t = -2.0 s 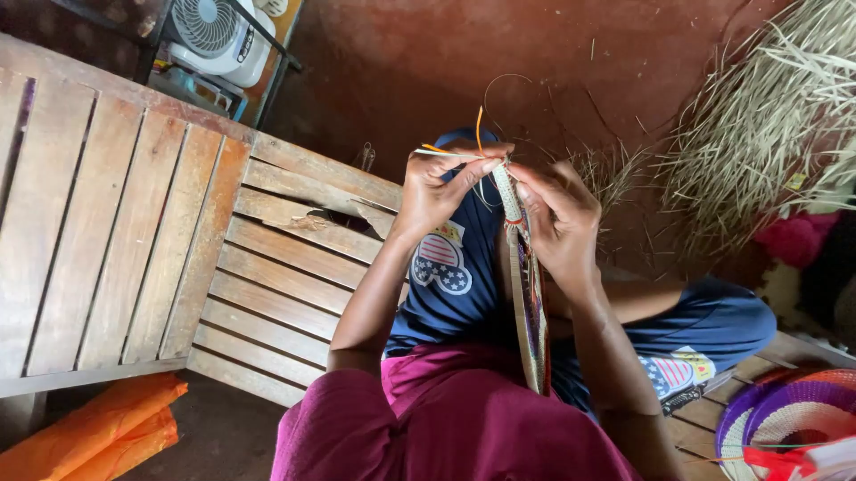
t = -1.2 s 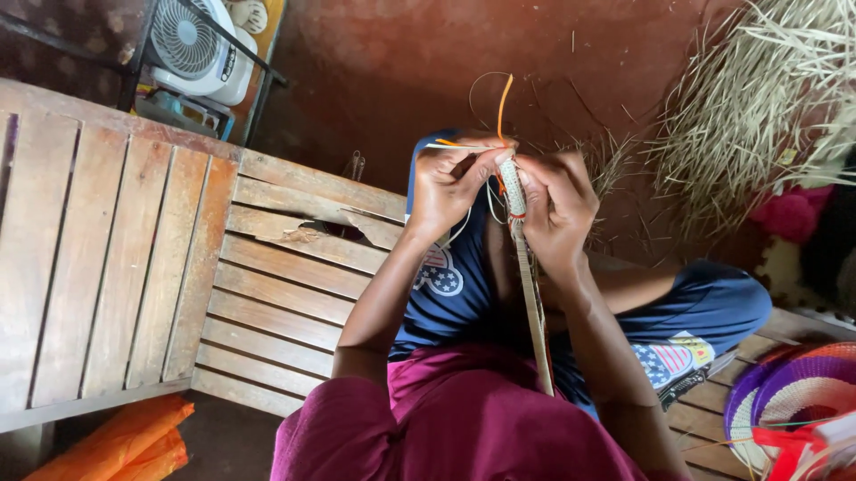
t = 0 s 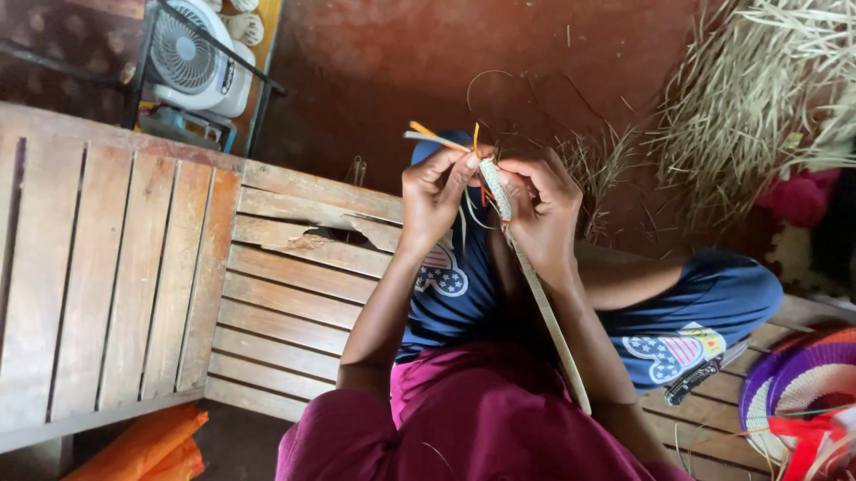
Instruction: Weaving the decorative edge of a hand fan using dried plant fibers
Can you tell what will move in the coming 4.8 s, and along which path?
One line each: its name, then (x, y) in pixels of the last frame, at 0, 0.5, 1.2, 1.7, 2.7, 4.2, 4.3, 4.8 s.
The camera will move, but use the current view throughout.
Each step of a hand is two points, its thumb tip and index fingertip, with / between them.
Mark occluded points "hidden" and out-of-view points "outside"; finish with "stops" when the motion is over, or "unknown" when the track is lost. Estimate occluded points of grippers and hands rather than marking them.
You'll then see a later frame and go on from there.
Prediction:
left hand: (482, 155)/(489, 150) (504, 171)/(499, 173) (497, 158)/(490, 155) (489, 157)/(482, 158) (505, 164)/(494, 163) (509, 173)/(506, 156) (500, 170)/(497, 159) (502, 169)/(498, 157)
right hand: (502, 168)/(498, 162) (514, 170)/(507, 164) (529, 169)/(506, 171) (533, 168)/(504, 173) (505, 181)/(516, 172) (546, 204)/(538, 205) (563, 181)/(528, 169) (520, 185)/(504, 172)

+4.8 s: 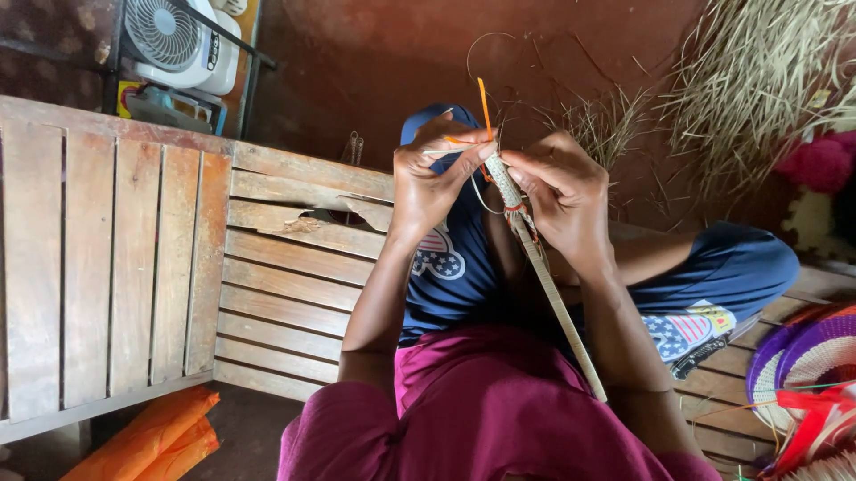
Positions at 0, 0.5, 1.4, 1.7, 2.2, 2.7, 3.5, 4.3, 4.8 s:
left hand: (494, 148)/(489, 135) (493, 151)/(490, 136) (522, 167)/(510, 170) (512, 164)/(499, 163) (488, 138)/(479, 145) (494, 142)/(484, 147) (490, 140)/(483, 144) (506, 151)/(491, 148) (512, 151)/(503, 150)
right hand: (514, 165)/(495, 152) (513, 159)/(495, 154) (511, 158)/(507, 148) (520, 157)/(505, 150) (517, 149)/(502, 151) (522, 160)/(510, 155) (499, 169)/(506, 153) (503, 169)/(511, 154) (512, 157)/(514, 162)

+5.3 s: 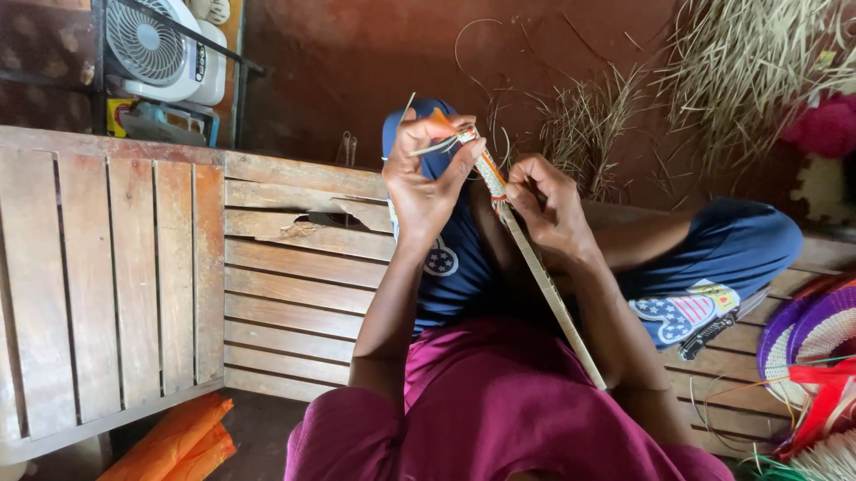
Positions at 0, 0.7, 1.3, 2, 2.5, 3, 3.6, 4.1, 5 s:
left hand: (485, 145)/(461, 132) (479, 146)/(467, 132) (482, 145)/(468, 130) (462, 143)/(457, 132) (488, 163)/(482, 168) (470, 150)/(461, 150) (469, 141)/(459, 143) (468, 145)/(460, 148) (477, 148)/(466, 150)
right hand: (508, 186)/(512, 192) (519, 154)/(492, 132) (507, 156)/(485, 143) (489, 153)/(480, 148) (498, 150)/(488, 144) (492, 150)/(482, 148) (496, 147)/(485, 149) (497, 146)/(485, 150) (480, 162)/(492, 158)

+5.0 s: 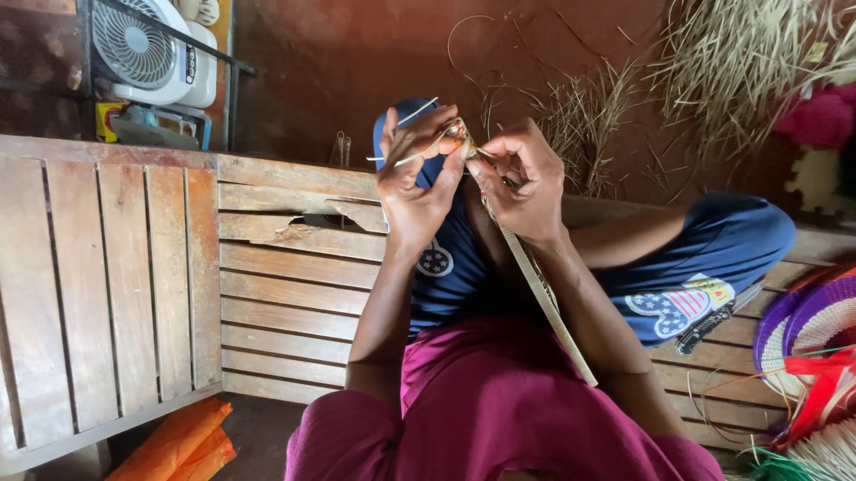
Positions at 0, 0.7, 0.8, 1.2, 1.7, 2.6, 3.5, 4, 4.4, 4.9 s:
round woven hand fan: (528, 267) (534, 268) (536, 269) (552, 273) (571, 279) (618, 290) (607, 287) (600, 287) (587, 284) (573, 282)
left hand: (469, 146)/(458, 147) (485, 142)/(472, 142) (486, 139)/(470, 139) (501, 149)/(479, 149) (531, 154)/(525, 119) (593, 141)/(617, 112) (585, 125)/(606, 110) (580, 135)/(593, 118) (562, 114)/(565, 105) (541, 115)/(533, 135)
right hand: (473, 159)/(485, 155) (504, 169)/(504, 176) (508, 169)/(508, 180) (533, 179)/(531, 185) (565, 165)/(553, 163) (616, 138)/(629, 129) (630, 152)/(612, 129) (610, 140)/(604, 137) (598, 137)/(577, 145) (562, 148)/(551, 145)

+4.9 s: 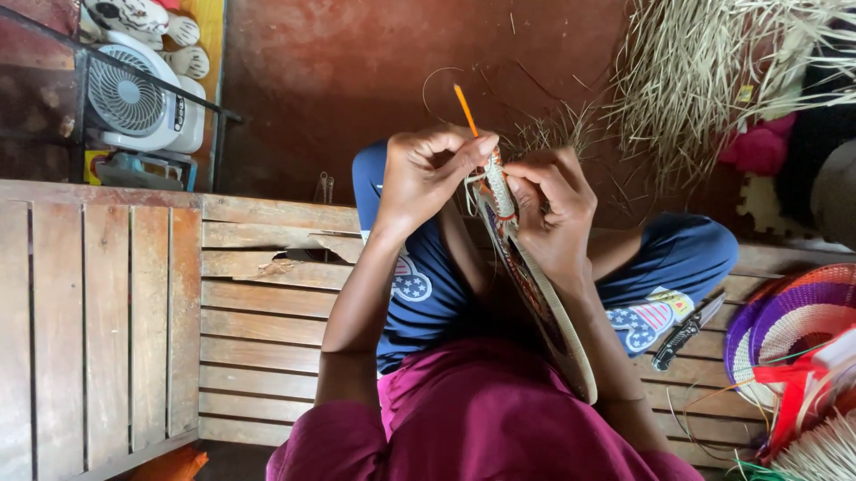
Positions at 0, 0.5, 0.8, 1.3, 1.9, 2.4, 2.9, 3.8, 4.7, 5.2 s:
round woven hand fan: (534, 287) (544, 287) (550, 288) (556, 286) (551, 283) stops
left hand: (494, 143)/(489, 161) (504, 161)/(515, 131) (511, 160)/(522, 137) (520, 147)/(527, 140) (523, 168)/(524, 167) (521, 175)/(512, 173) (518, 127)/(508, 132) (513, 129)/(503, 132) (529, 154)/(520, 158) (527, 156)/(526, 123)
right hand: (514, 170)/(504, 168) (543, 173)/(521, 157) (562, 177)/(530, 158) (556, 160)/(539, 161) (540, 154)/(530, 156) (540, 148)/(529, 153) (537, 149)/(523, 152) (544, 151)/(527, 154) (527, 156)/(531, 160) (529, 204)/(535, 211)

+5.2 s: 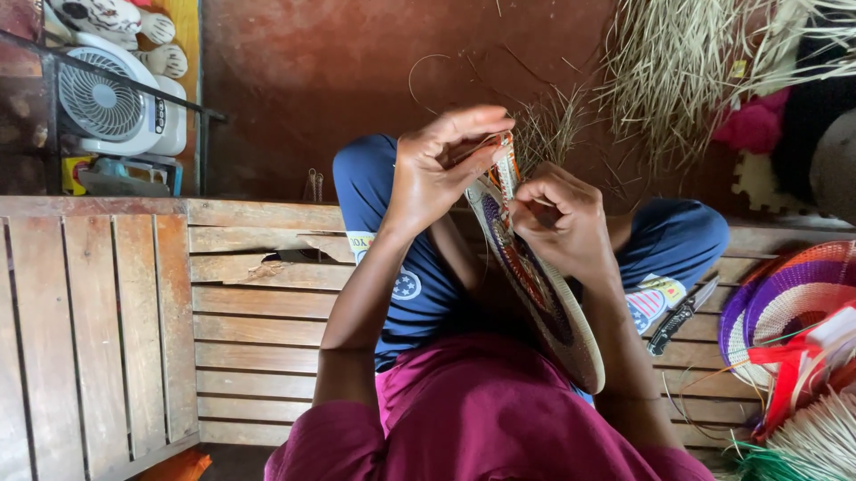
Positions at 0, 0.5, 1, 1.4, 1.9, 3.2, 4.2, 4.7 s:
round woven hand fan: (534, 278) (542, 280) (545, 284) (552, 284) (570, 270) (609, 296) (585, 291) (587, 289)
left hand: (506, 152)/(503, 118) (513, 164)/(517, 139) (524, 141)/(524, 140) (539, 141)/(539, 141) (506, 127)/(499, 127) (616, 150)/(612, 149) (573, 150)/(580, 142) (571, 149)/(577, 139)
right hand: (512, 200)/(518, 208) (534, 233)/(536, 231) (554, 176)/(550, 143) (539, 210)/(545, 185) (667, 221)/(671, 217) (636, 186)/(621, 168) (598, 179)/(587, 162) (595, 174)/(584, 161)

